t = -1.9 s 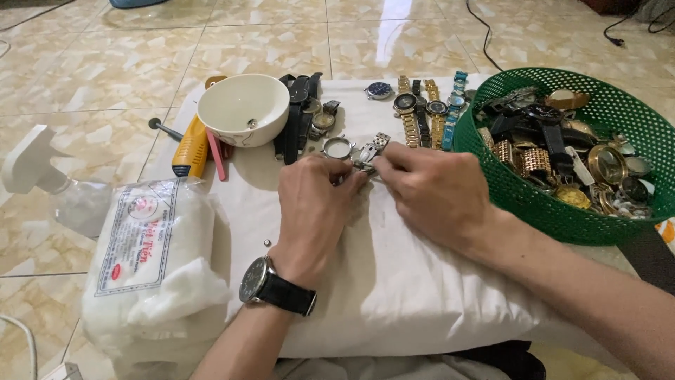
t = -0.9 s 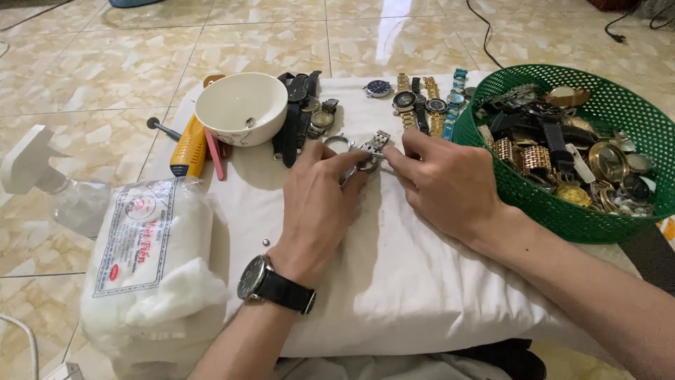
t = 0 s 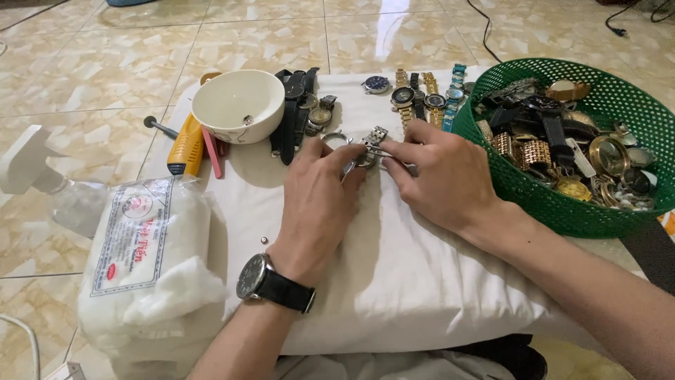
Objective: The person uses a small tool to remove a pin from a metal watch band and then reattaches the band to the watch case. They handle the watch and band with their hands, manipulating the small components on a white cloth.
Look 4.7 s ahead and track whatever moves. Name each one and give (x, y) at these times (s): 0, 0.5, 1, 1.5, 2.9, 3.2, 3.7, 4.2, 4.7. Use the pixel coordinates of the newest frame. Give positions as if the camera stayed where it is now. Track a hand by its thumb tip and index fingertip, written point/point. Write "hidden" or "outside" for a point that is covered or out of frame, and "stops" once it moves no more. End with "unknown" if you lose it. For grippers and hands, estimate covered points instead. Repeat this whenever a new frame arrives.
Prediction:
left hand: (362, 171)/(366, 149) (361, 174)/(364, 153) (360, 173)/(363, 152) (362, 174)/(360, 151) (360, 168)/(353, 158) stops
right hand: (388, 160)/(384, 156) (395, 162)/(389, 154) (395, 161)/(386, 152) (394, 162)/(379, 155) (396, 158)/(388, 165) (396, 156)/(391, 160) (394, 160)/(391, 160) (395, 159)/(392, 162) (403, 155)/(397, 161)

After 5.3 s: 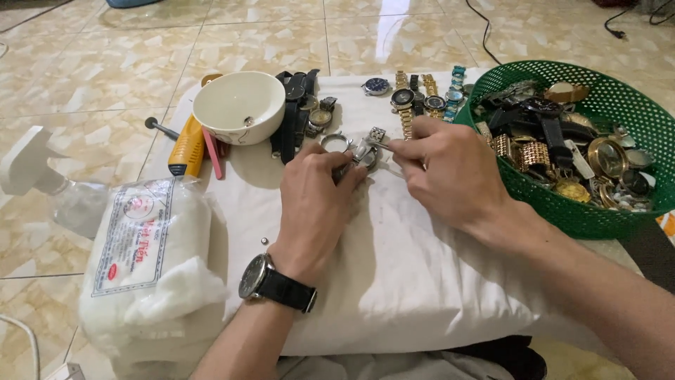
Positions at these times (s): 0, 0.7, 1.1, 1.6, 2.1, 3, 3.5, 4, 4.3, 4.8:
silver metal-band watch: (365, 151) (364, 151) (356, 157) (360, 152) (360, 151) (370, 152) (366, 147) (359, 145) (369, 149) (376, 158)
metal tweezers: (390, 149) (403, 157) (394, 149) (383, 157) (384, 151) (404, 141) (402, 133) (402, 127) (404, 127) (401, 133)
small dirty cotton wad: (362, 146) (368, 142) (372, 140) hidden hidden (376, 122) (380, 118) (380, 112) (383, 112) (381, 120)
left hand: (361, 170)/(354, 158) (359, 169)/(351, 160) (359, 170)/(341, 159) (352, 164)/(349, 162) (355, 167)/(348, 160) (342, 133)/(344, 137) (340, 137)/(352, 137) (339, 129)/(357, 131) (353, 132)/(369, 141) (381, 158)/(375, 146)
right hand: (397, 152)/(393, 161) (400, 160)/(390, 164) (399, 155)/(393, 161) (390, 156)/(378, 168) (395, 153)/(384, 163) (405, 142)/(391, 129) (407, 136)/(393, 125) (408, 135)/(395, 119) (408, 134)/(396, 119) (408, 141)/(395, 125)

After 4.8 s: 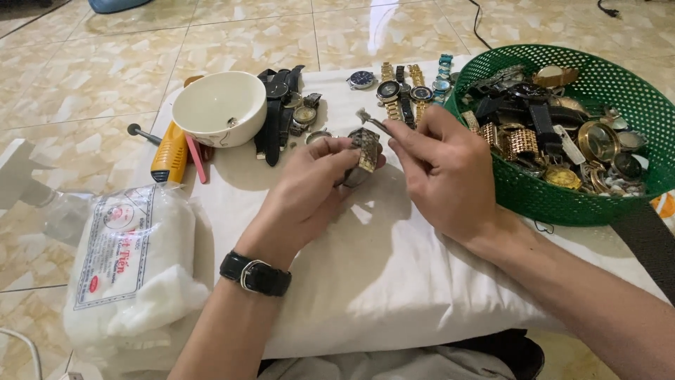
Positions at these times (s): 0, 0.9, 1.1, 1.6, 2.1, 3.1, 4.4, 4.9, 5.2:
silver metal-band watch: (362, 154) (363, 156) (363, 157) (363, 156) (365, 152) (363, 146) (352, 143) (353, 153) (364, 155)
metal tweezers: (384, 128) (380, 145) (376, 148) (390, 139) (391, 138) (398, 150) (392, 163) (407, 165) (409, 147)
small dirty cotton wad: (363, 115) (357, 136) (356, 138) (367, 126) (371, 129) (379, 141) (372, 156) (392, 160) (397, 139)
left hand: (365, 153)/(360, 142) (356, 152)/(358, 143) (354, 154)/(355, 145) (356, 157)/(354, 143) (352, 159)/(359, 138) (344, 159)/(345, 130) (331, 136)/(328, 155) (352, 146)/(330, 142) (357, 152)/(330, 113)
right hand: (392, 136)/(377, 120) (400, 159)/(381, 136) (403, 170)/(382, 143) (406, 150)/(389, 134) (409, 151)/(392, 134) (414, 162)/(398, 144) (418, 178)/(396, 162) (419, 177)/(420, 173) (421, 164)/(419, 146)

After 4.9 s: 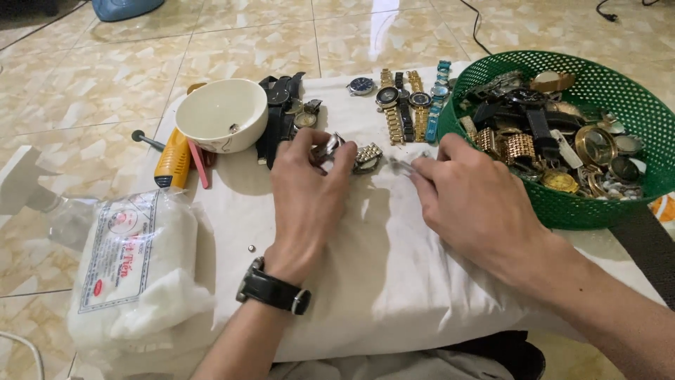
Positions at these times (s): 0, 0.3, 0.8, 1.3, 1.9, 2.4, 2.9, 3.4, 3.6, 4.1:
silver metal-band watch: (353, 155) (364, 157) (364, 157) (364, 157) (355, 151) (360, 120) (379, 115) (381, 117) (376, 110) (372, 120)
metal tweezers: (407, 167) (409, 149) (384, 137) (402, 145) (388, 150) (406, 173) stops
small dirty cotton wad: (391, 161) (397, 141) (361, 126) hidden hidden hidden hidden hidden hidden hidden
left hand: (352, 148)/(330, 145) (357, 154)/(330, 116) (363, 148)/(368, 101) (333, 120)/(349, 117) (340, 125)/(339, 128) (312, 60)/(322, 60) (347, 92)/(356, 90) (369, 136)/(372, 101) (361, 108)/(361, 98) (355, 92)/(351, 95)
right hand: (418, 178)/(419, 174) (420, 165)/(419, 147) (406, 156)/(390, 134) (415, 165)/(395, 139) (375, 164)/(351, 132) (375, 134)/(354, 117) (383, 112)/(360, 109) (407, 77)/(383, 111) (390, 118)/(370, 99) (376, 131)/(368, 107)

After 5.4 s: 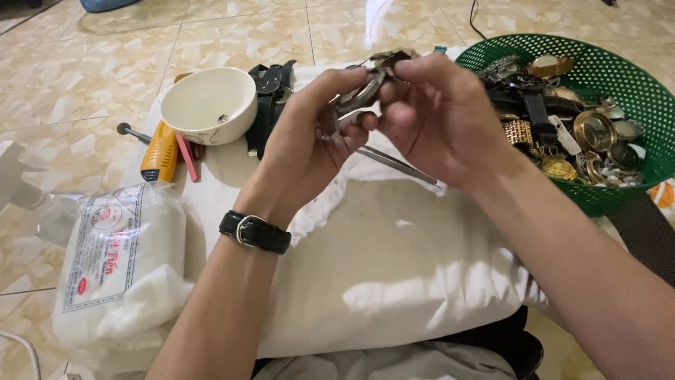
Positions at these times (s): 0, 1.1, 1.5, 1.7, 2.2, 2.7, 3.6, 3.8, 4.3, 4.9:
silver metal-band watch: (363, 91) (379, 96) (381, 98) (361, 99) (320, 100) stops
metal tweezers: (397, 164) (397, 164) (397, 164) (397, 164) (380, 153) (364, 82) (354, 119) stops
left hand: (350, 76)/(371, 79) (363, 81)/(392, 87) (364, 95)/(396, 73) (349, 98)/(369, 89) (300, 82)/(331, 84) (299, 81)/(329, 85) (300, 80)/(329, 103) (302, 77)/(331, 99) (302, 79)/(332, 96) (299, 82)/(329, 99)
right hand: (406, 68)/(396, 76) (438, 63)/(420, 73) (439, 66)/(427, 87) (394, 59)/(375, 70) (387, 147)/(388, 151) (371, 111)/(368, 112) (361, 132)/(367, 138) (361, 128)/(364, 138) (358, 128)/(358, 132) (351, 127)/(354, 127)

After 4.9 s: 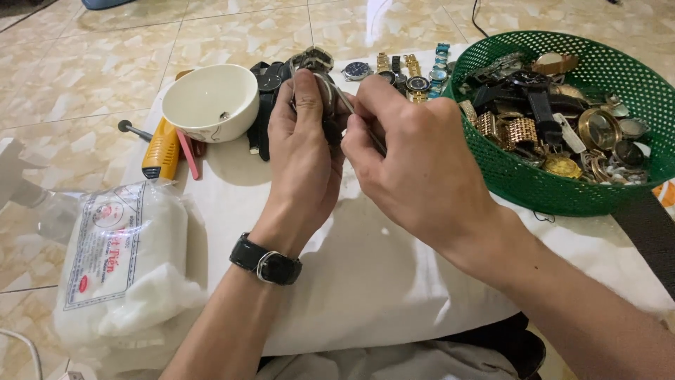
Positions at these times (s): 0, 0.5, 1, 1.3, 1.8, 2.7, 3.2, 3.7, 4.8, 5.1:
silver metal-band watch: (321, 93) (323, 95) (327, 96) (330, 96) (328, 98) (328, 101) (336, 102) (327, 97) (339, 100) (341, 94)
metal tweezers: (356, 115) (358, 116) (365, 121) (366, 122) (366, 124) (364, 122) (360, 112) (373, 76) (447, 39) (445, 37)
left hand: (301, 76)/(331, 94) (309, 83)/(328, 97) (312, 81)/(336, 99) (317, 83)/(339, 99) (312, 81)/(336, 99) (307, 82)/(339, 105) (311, 86)/(336, 124) (302, 79)/(345, 94) (325, 79)/(361, 92) (325, 69)/(365, 82)
right hand: (354, 122)/(357, 122) (357, 126)/(357, 126) (362, 131)/(362, 131) (364, 131)/(363, 131) (365, 132)/(365, 134) (367, 134)/(361, 133) (363, 129)/(369, 140) (372, 109)/(365, 43) (402, 62)/(399, 43) (397, 54)/(396, 40)

